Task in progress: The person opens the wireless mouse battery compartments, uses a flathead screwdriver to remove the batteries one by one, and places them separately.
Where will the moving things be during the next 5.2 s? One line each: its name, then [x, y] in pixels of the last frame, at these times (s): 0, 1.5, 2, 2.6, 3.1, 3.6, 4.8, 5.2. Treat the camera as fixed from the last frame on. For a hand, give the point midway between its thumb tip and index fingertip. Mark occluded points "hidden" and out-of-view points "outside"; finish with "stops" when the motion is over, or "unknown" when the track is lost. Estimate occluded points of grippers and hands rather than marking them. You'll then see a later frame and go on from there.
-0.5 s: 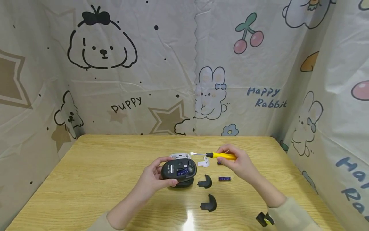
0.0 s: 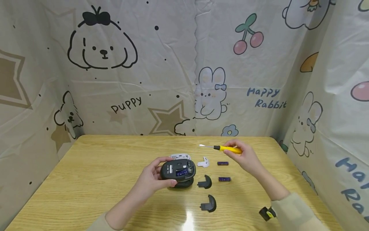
yellow-handled flathead screwdriver: [221, 148] [230, 149] [232, 152] [232, 155] stops
right hand: [223, 148] [231, 148] [233, 151] [233, 154] [232, 154] [235, 151] [231, 141] [228, 139]

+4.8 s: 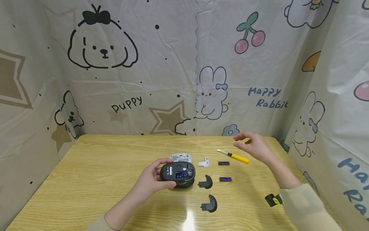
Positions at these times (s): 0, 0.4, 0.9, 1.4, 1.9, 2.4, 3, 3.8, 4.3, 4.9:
black wireless mouse: [178, 171] [178, 171] [179, 172] [180, 172] [182, 173] [183, 173] [182, 174] [181, 181] [180, 191] [179, 198]
dark blue battery: [182, 175] [182, 174] [183, 175] [185, 175] [187, 176] [188, 177] [188, 177] [205, 171] [217, 178] [223, 189]
left hand: [175, 170] [174, 170] [175, 170] [177, 170] [179, 171] [180, 171] [179, 172] [177, 179] [177, 189] [176, 196]
right hand: [232, 141] [229, 139] [220, 144] [205, 158] [195, 170] [193, 175] [194, 174] [212, 171] [222, 177] [226, 187]

